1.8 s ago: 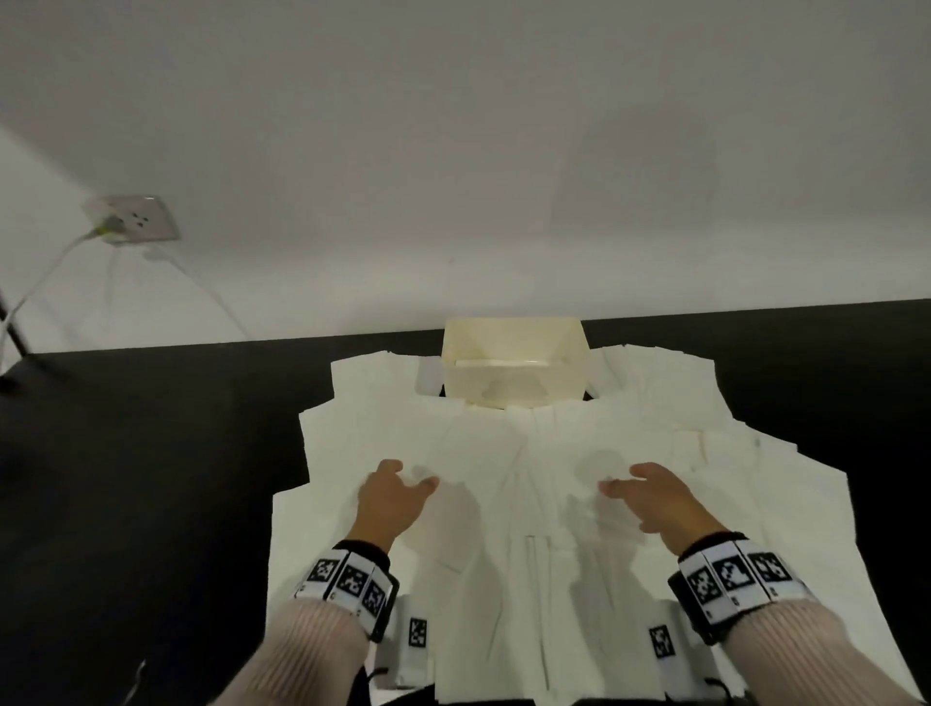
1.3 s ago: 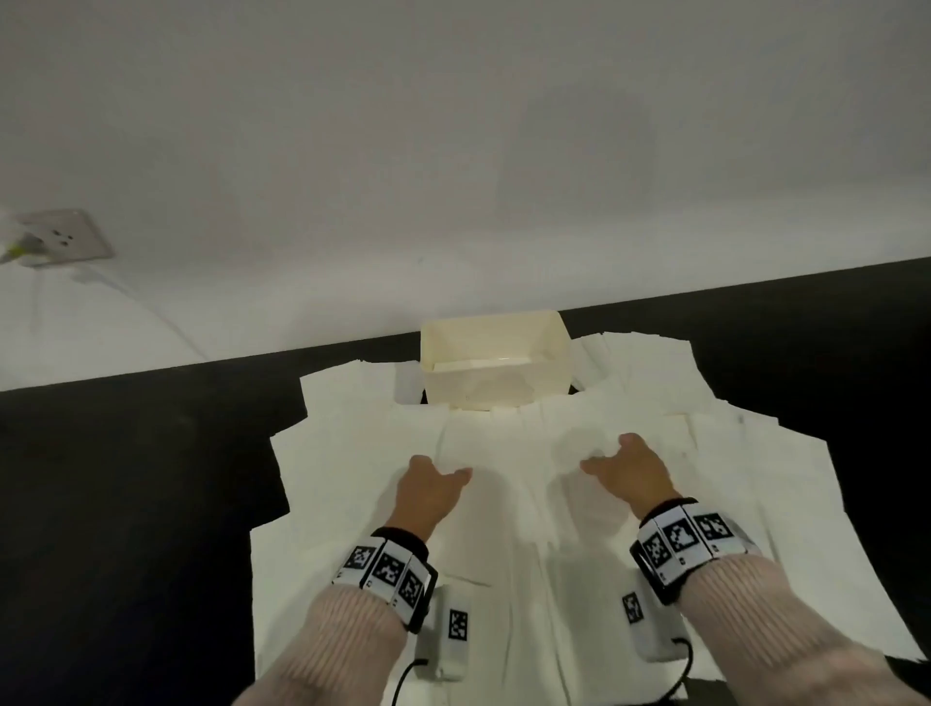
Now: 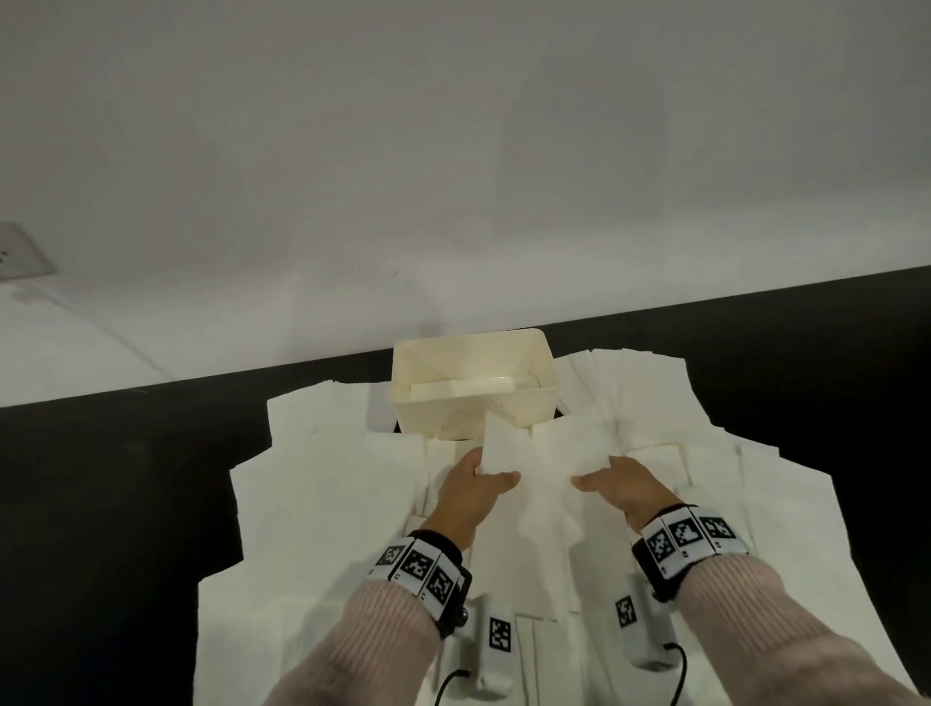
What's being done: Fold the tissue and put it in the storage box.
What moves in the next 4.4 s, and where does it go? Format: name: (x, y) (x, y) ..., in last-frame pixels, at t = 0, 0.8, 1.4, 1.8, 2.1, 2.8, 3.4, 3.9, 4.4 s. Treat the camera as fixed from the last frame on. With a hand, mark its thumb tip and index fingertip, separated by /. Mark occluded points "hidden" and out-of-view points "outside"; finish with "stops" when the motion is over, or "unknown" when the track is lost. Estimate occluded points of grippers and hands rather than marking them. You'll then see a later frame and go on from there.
stack of white tissues: (541, 509) (529, 511) (516, 494) (509, 479) (490, 462) (543, 485) (517, 466) stops
left hand: (517, 476)/(503, 455) (500, 437)/(501, 455) (519, 483)/(511, 453) (531, 473)/(523, 437) (482, 441)/(478, 416) (496, 496)/(480, 461) (492, 491)/(472, 449) (478, 485)/(471, 455) (480, 477)/(466, 451)
right hand: (569, 479)/(578, 475) (539, 477)/(539, 477) (565, 403)/(553, 424) (530, 409)/(498, 422) (532, 522)/(528, 484) (590, 503)/(591, 459) (548, 500)/(554, 441) (561, 496)/(560, 448) (556, 491)/(558, 468)

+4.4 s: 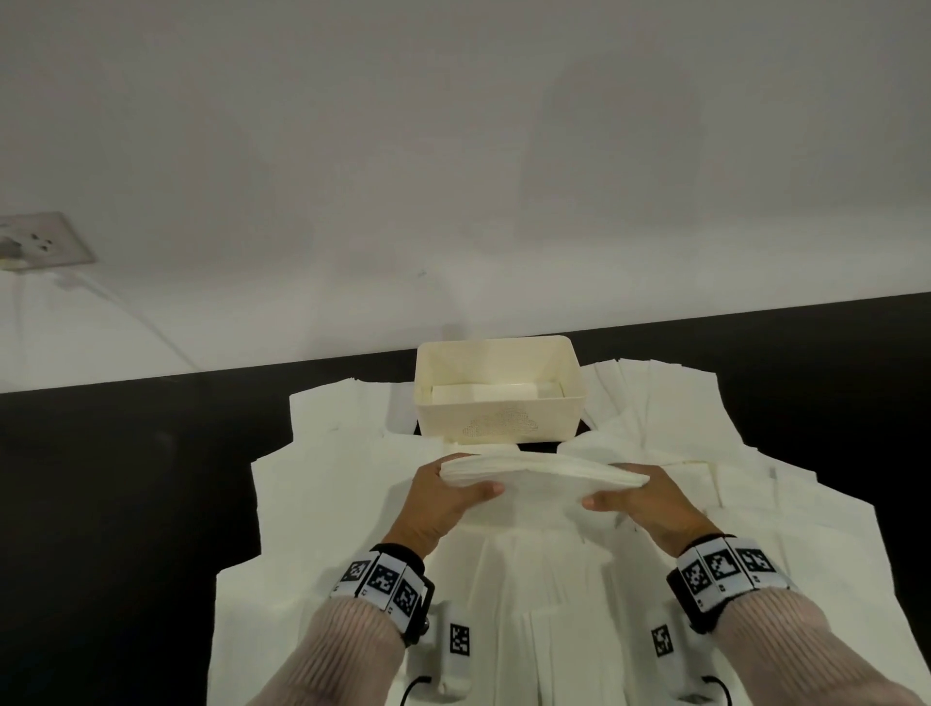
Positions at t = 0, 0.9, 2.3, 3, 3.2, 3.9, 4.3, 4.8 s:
stack of white tissues: (541, 482) (546, 471) (553, 443) (549, 468) (546, 456) (545, 458) (548, 461) (546, 467)
left hand: (502, 486)/(488, 458) (490, 470)/(486, 452) (484, 427)/(474, 407) (511, 475)/(488, 437) (504, 458)/(484, 428) (499, 465)/(485, 442) (508, 473)/(490, 445) (509, 484)/(491, 455)
right hand: (580, 505)/(582, 481) (596, 479)/(604, 451) (603, 463)/(614, 449) (589, 494)/(593, 460) (585, 469)/(594, 444) (587, 477)/(594, 445) (585, 490)/(591, 450) (581, 497)/(586, 455)

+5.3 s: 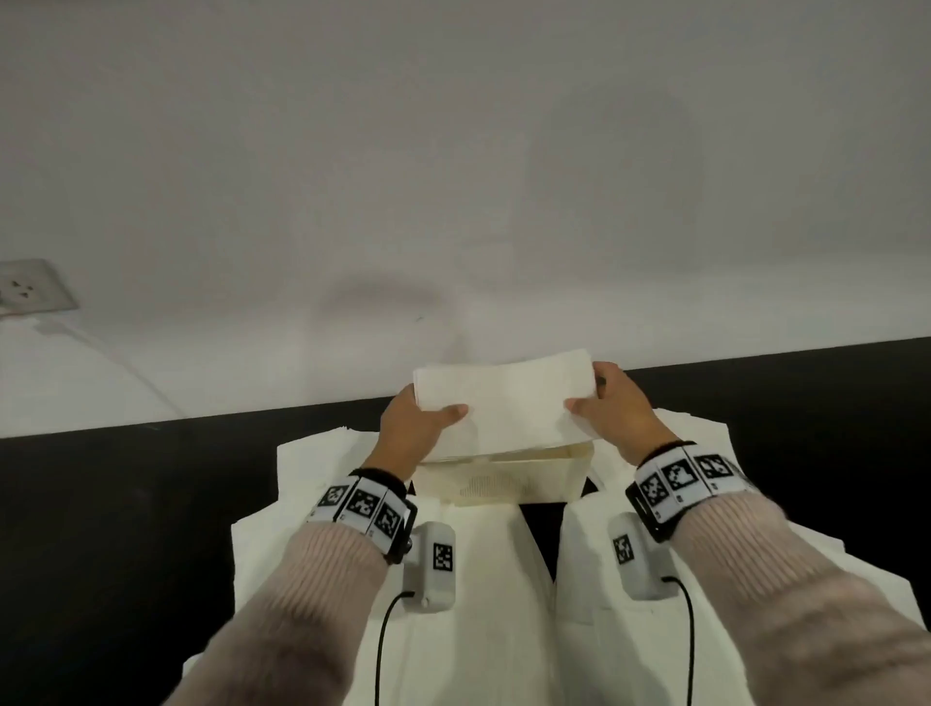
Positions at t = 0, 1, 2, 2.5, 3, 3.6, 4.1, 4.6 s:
stack of white tissues: (506, 406) (498, 450) stops
stack of white tissues: hidden hidden hidden (392, 639) (392, 643) (397, 671) (388, 587) (334, 581)
left hand: (463, 402)/(440, 389) (446, 441)/(443, 446) (364, 539)/(346, 536) (350, 603)/(299, 576) outside/(358, 641) (350, 633)/(306, 597) (321, 600)/(292, 574) (322, 561)/(323, 561)
right hand: (567, 399)/(578, 369) (549, 422)/(546, 425) (496, 601)/(510, 562) (418, 670)/(462, 632) (453, 619)/(461, 603) (410, 639)/(435, 617) (407, 561)/(419, 545) (359, 533)/(371, 528)

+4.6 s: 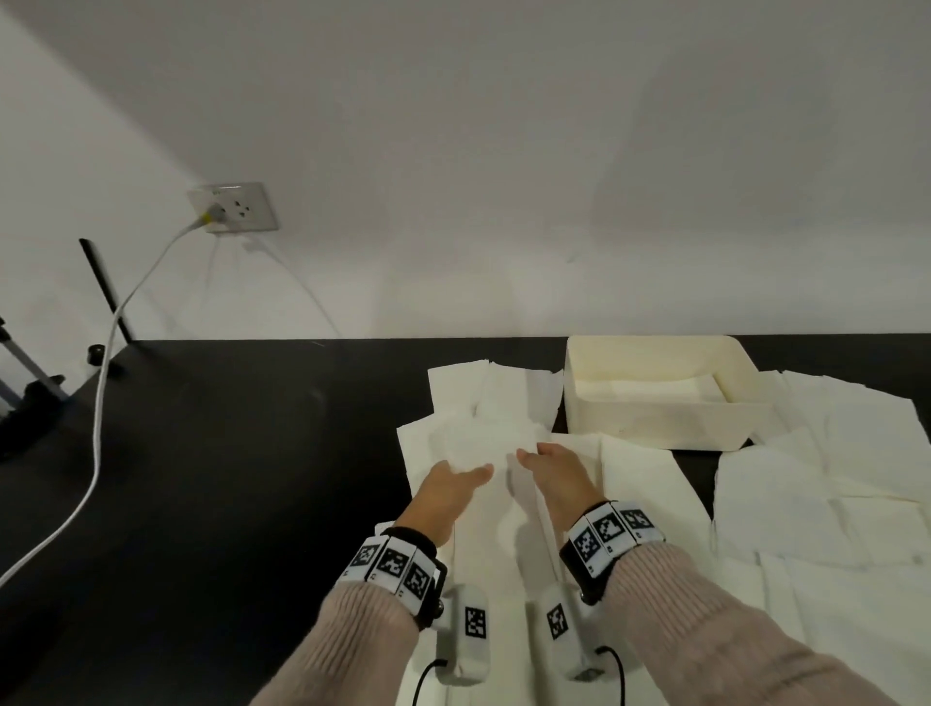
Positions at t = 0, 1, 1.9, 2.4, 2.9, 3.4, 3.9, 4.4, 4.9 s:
stack of white tissues: (495, 488) (604, 483) (614, 496) (597, 467) (596, 459) (600, 469) (619, 413) (603, 436) (601, 451)
left hand: (491, 466)/(486, 468) (556, 489)/(542, 460) (569, 507)/(573, 490) (550, 467)/(537, 428) (553, 464)/(539, 432) (556, 469)/(546, 441) (604, 436)/(602, 417) (537, 441)/(530, 419) (556, 453)/(545, 424)
right hand: (517, 450)/(521, 450) (660, 498)/(662, 456) (656, 512)/(652, 437) (653, 499)/(652, 451) (647, 493)/(643, 459) (650, 502)/(649, 463) (632, 416)/(645, 394) (676, 455)/(683, 446) (640, 465)/(652, 432)

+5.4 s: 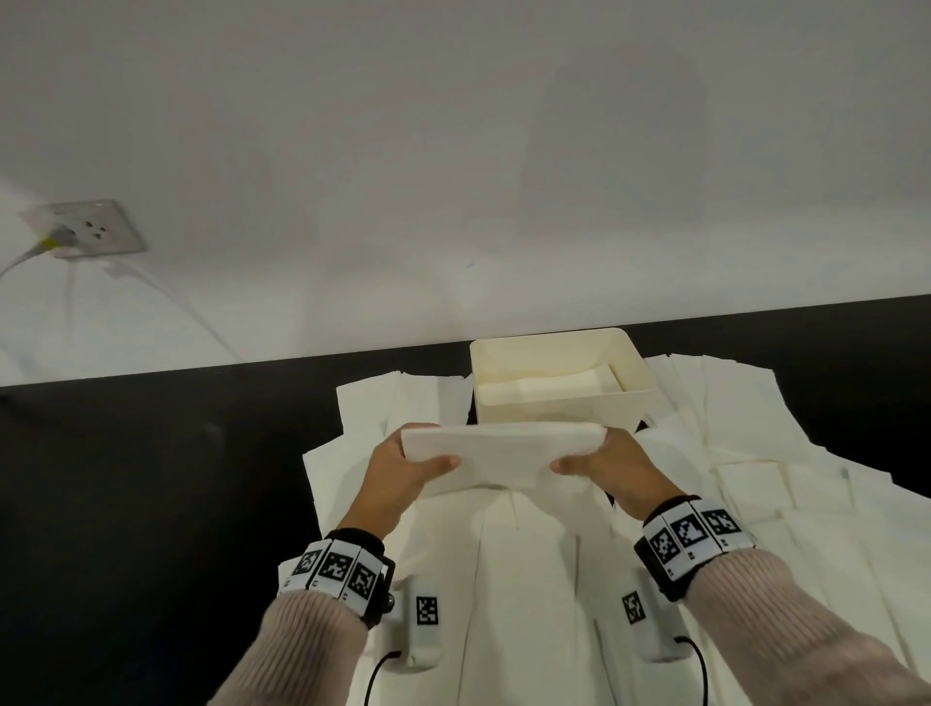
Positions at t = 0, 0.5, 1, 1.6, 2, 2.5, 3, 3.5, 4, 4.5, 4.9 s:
stack of white tissues: (503, 453) (536, 390) (561, 370) (556, 384) stops
stack of white tissues: hidden hidden hidden hidden hidden (468, 638) (450, 614) (428, 560) (417, 576) (499, 572) (439, 591)
left hand: (458, 460)/(442, 432) (480, 386)/(460, 368) (495, 360)/(503, 357) (518, 373)/(511, 366) (404, 456)/(382, 452) (336, 604)/(284, 601) (347, 566)/(307, 561) (374, 577)/(366, 567) (381, 641)/(344, 593) outside/(372, 612) (356, 573)/(372, 581)
right hand: (549, 467)/(557, 440) (590, 382)/(596, 357) (618, 357)/(618, 339) (590, 370)/(596, 371) (579, 479)/(592, 447) (516, 583)/(519, 571) (484, 570)/(495, 551) (478, 553)/(502, 532) (461, 580)/(491, 560) (533, 508)/(531, 501) (467, 525)/(498, 524)

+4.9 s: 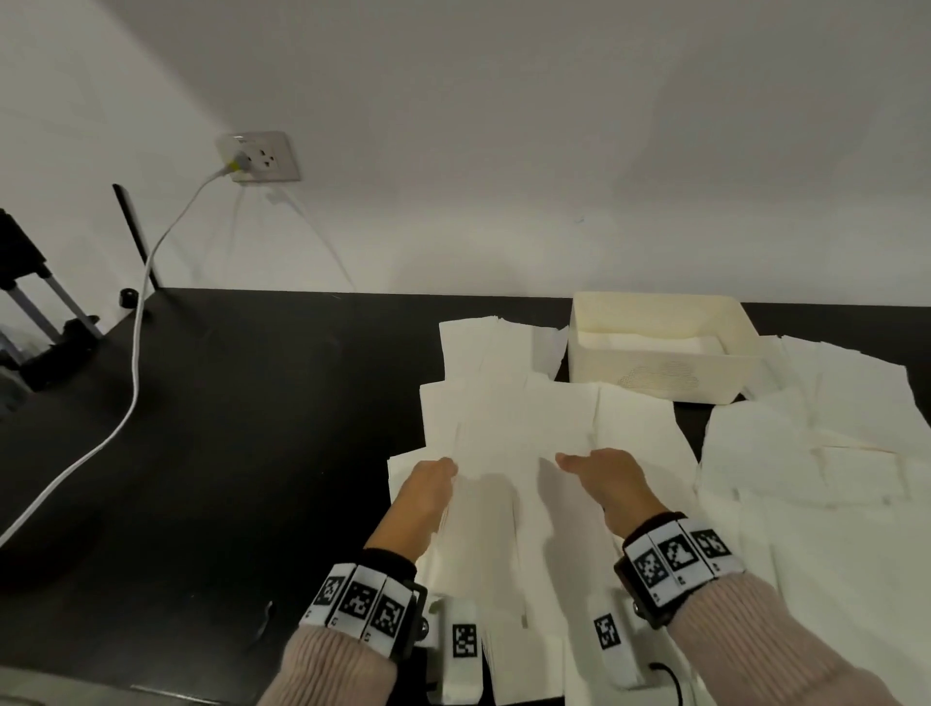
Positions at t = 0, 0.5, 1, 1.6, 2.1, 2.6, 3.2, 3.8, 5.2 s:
stack of white tissues: (521, 502) (542, 494) (551, 522) (562, 479) (569, 410) (592, 442) (608, 432) (622, 430) (633, 404)
left hand: (454, 469)/(465, 480) (536, 489)/(521, 459) (549, 492)/(509, 471) (549, 454)/(537, 443) (531, 436)/(525, 405) (532, 447)/(524, 424) (571, 446)/(543, 396) (571, 427)/(558, 400) (584, 386)/(577, 366)
right hand: (553, 452)/(578, 461) (539, 460)/(563, 460) (537, 493)/(562, 476) (555, 478)/(567, 466) (643, 440)/(654, 420) (656, 477)/(651, 443) (643, 466)/(646, 426) (665, 447)/(668, 422) (703, 433)/(714, 428)

